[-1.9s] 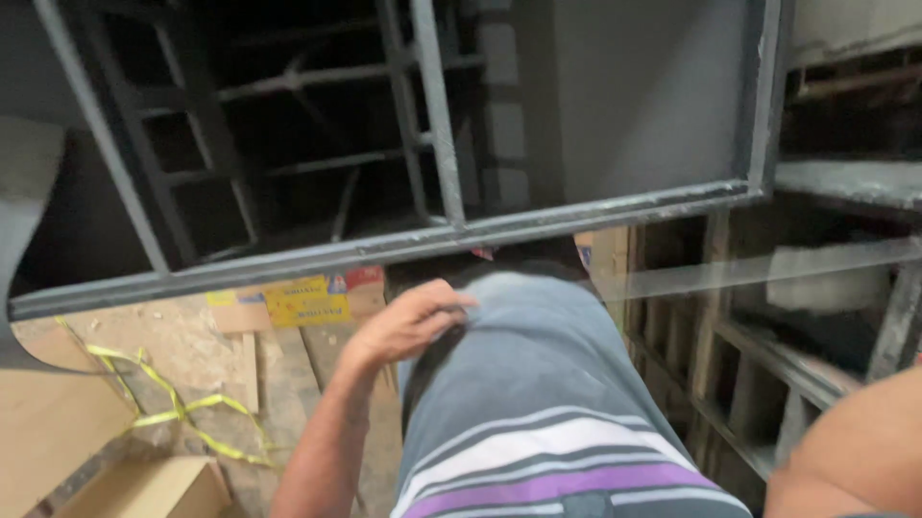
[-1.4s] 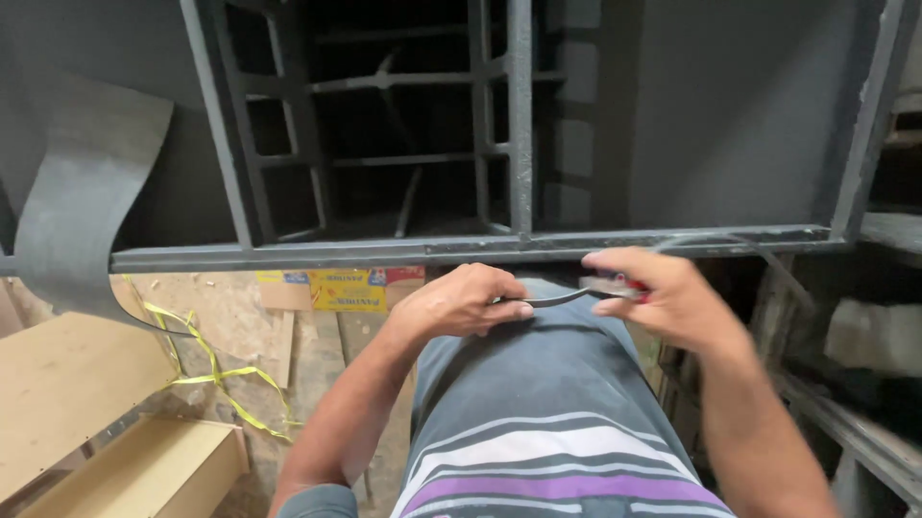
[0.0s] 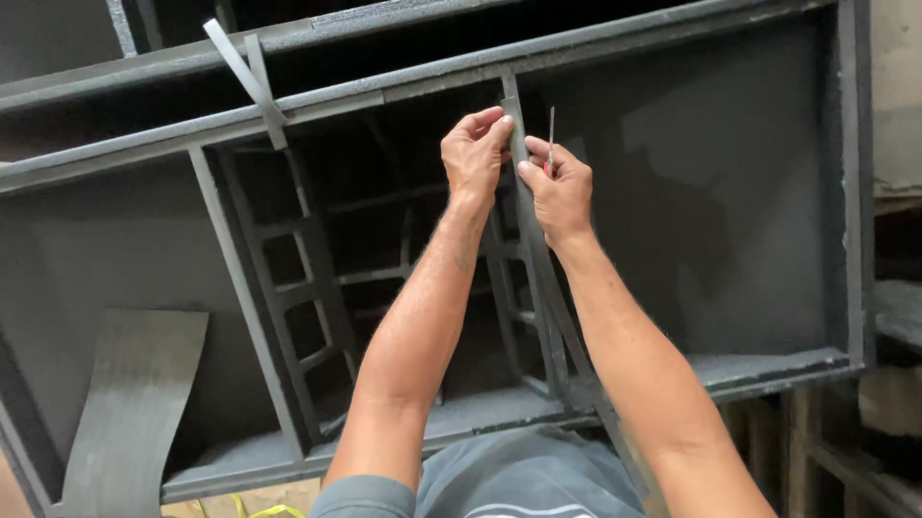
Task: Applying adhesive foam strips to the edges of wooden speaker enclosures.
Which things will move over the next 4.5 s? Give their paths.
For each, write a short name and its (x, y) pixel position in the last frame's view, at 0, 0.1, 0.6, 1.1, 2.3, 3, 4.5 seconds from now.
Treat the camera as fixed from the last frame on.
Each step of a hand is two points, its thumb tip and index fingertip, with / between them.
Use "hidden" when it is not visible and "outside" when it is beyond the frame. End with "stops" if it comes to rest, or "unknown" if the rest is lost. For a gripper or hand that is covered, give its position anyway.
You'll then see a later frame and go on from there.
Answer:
red utility knife: (550, 158) (551, 148) (551, 136) (557, 128) (777, 175) (498, 107) (454, 97)
gray foam strip: (555, 295) (553, 283) (556, 266) (557, 257) (577, 129) (571, 40) (519, 37)
left hand: (506, 117)/(501, 111) (507, 107)/(502, 102) (506, 95)/(501, 92) (513, 92)/(506, 87) (374, 103)/(365, 97) (424, 101)/(420, 96) (389, 100)/(374, 121)
right hand: (520, 166)/(525, 142) (520, 154)/(525, 131) (523, 143)/(526, 120) (529, 142)/(533, 117) (748, 212)/(738, 179) (464, 89)/(476, 92) (422, 86)/(429, 87)

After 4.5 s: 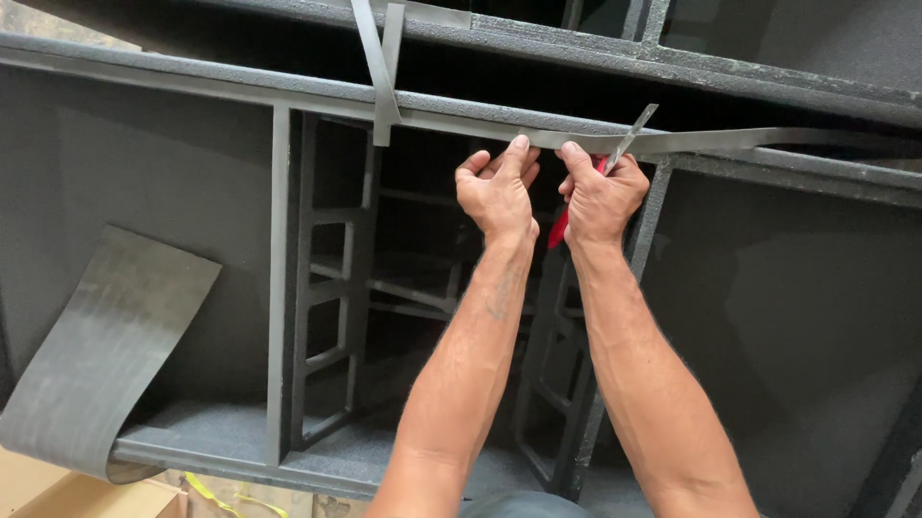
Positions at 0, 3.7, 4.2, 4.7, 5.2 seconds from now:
red utility knife: (599, 173) hidden hidden outside outside
gray foam strip: (706, 141) (840, 174) (865, 181) (812, 195) (841, 195)
left hand: (520, 140)/(488, 149) (611, 156)/(621, 140) (640, 164)/(652, 148) (682, 171)/(690, 157) (727, 177)/(734, 165)

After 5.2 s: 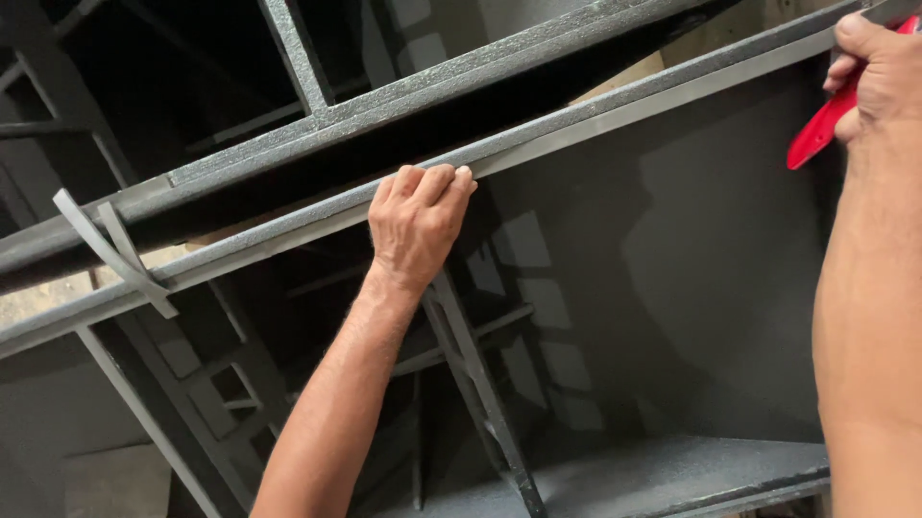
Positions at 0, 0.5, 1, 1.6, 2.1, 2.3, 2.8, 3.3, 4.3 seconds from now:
red utility knife: (838, 108) (833, 106) (816, 124) (842, 89) (873, 72) (873, 89) (897, 96) (893, 109) outside
gray foam strip: (634, 111) (642, 106) (657, 104) (721, 83) (735, 78) (736, 76) (738, 74) (753, 70) (574, 144)
left hand: (473, 181)/(466, 171) (541, 157)/(535, 148) (620, 130)/(620, 124) (714, 97)/(708, 96) (723, 95)/(726, 85) (724, 94)/(730, 84) (744, 86)/(745, 81) (763, 81)/(766, 71) (870, 31)/outside
right hand: (847, 33)/(852, 41) (837, 20)/(880, 17) (832, 23)/(852, 31) (830, 22)/(847, 32) (851, 18)/(870, 19) (870, 7)/(895, 12) (871, 15)/(909, 10) (869, 18)/(899, 18) (917, 191)/outside

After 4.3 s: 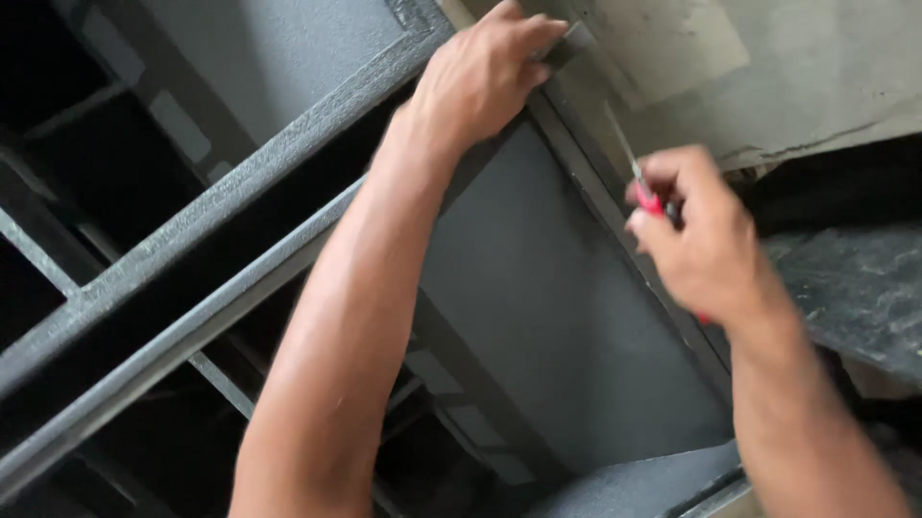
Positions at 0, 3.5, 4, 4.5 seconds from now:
red utility knife: (651, 204) (549, 129) (539, 124) (541, 123)
gray foam strip: (310, 252) hidden hidden (316, 234)
right hand: (635, 209)/(641, 171) (561, 175)/(554, 126) stops

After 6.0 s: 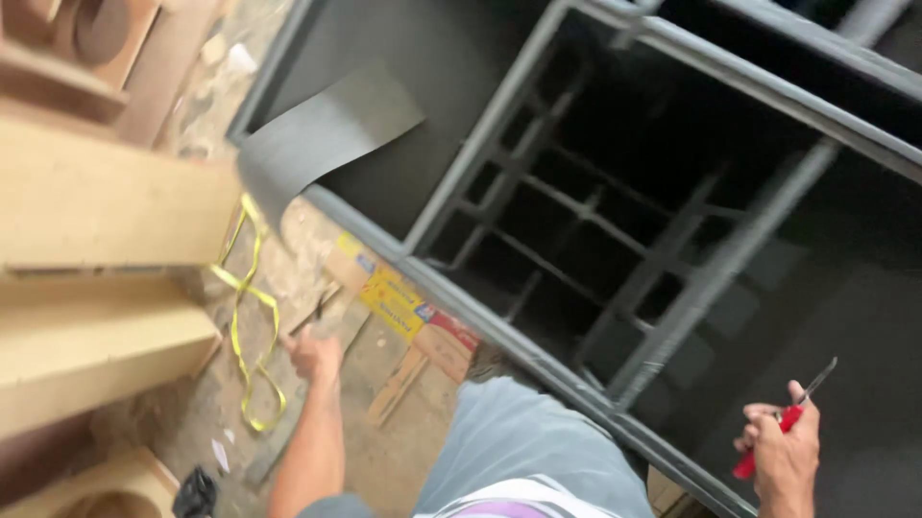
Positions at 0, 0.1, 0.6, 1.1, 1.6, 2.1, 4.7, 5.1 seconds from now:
red utility knife: (784, 423) (764, 413) (585, 361) (516, 241) (488, 283) (523, 277) outside outside
gray foam sheet: (310, 144) (310, 144) (304, 138) (433, 241) (409, 288) (401, 303) (281, 235) (281, 235)
small foam offcut: (310, 315) (337, 295) hidden hidden hidden hidden hidden hidden
left hand: (326, 323)/(309, 318) (324, 309)/(293, 302) (315, 171)/(302, 143) (400, 317)/(396, 303) (456, 237)/(460, 208) (456, 264)/(458, 253) (605, 454)/(624, 446) outside/(675, 512)
right hand: (760, 410)/(790, 387) (733, 404)/(765, 387) (551, 352)/(558, 352) (475, 234)/(497, 222) (453, 272)/(480, 248) (486, 265)/(490, 268) outside outside

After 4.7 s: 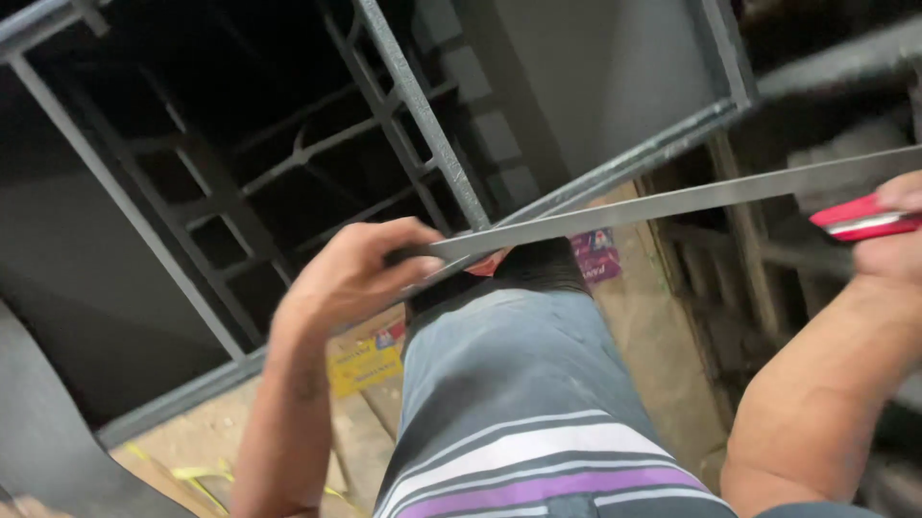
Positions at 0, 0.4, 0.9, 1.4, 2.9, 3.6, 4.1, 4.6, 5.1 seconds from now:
red utility knife: (864, 219) (626, 187) (527, 247) (462, 224) (463, 229) (462, 232) (510, 198) (556, 178) (555, 179)
gray foam strip: (677, 201) (593, 221) (510, 274) (453, 255) (457, 253) (452, 253) (485, 239) (516, 222) (522, 220)
left hand: (445, 271)/(451, 247) (580, 234)/(577, 219) (501, 292)/(496, 273) (400, 275)/(404, 266) (406, 278)/(403, 269) (407, 279)/(402, 270) (412, 275)/(409, 269) (422, 271)/(418, 266) (440, 262)/(437, 258)
right hand: (879, 195)/(880, 189) (609, 216)/(596, 198) (533, 278)/(522, 259) (468, 250)/(452, 244) (473, 251)/(458, 247) (471, 252)/(455, 246) (512, 229)/(507, 218) (554, 207)/(556, 198) (554, 208)/(557, 198)

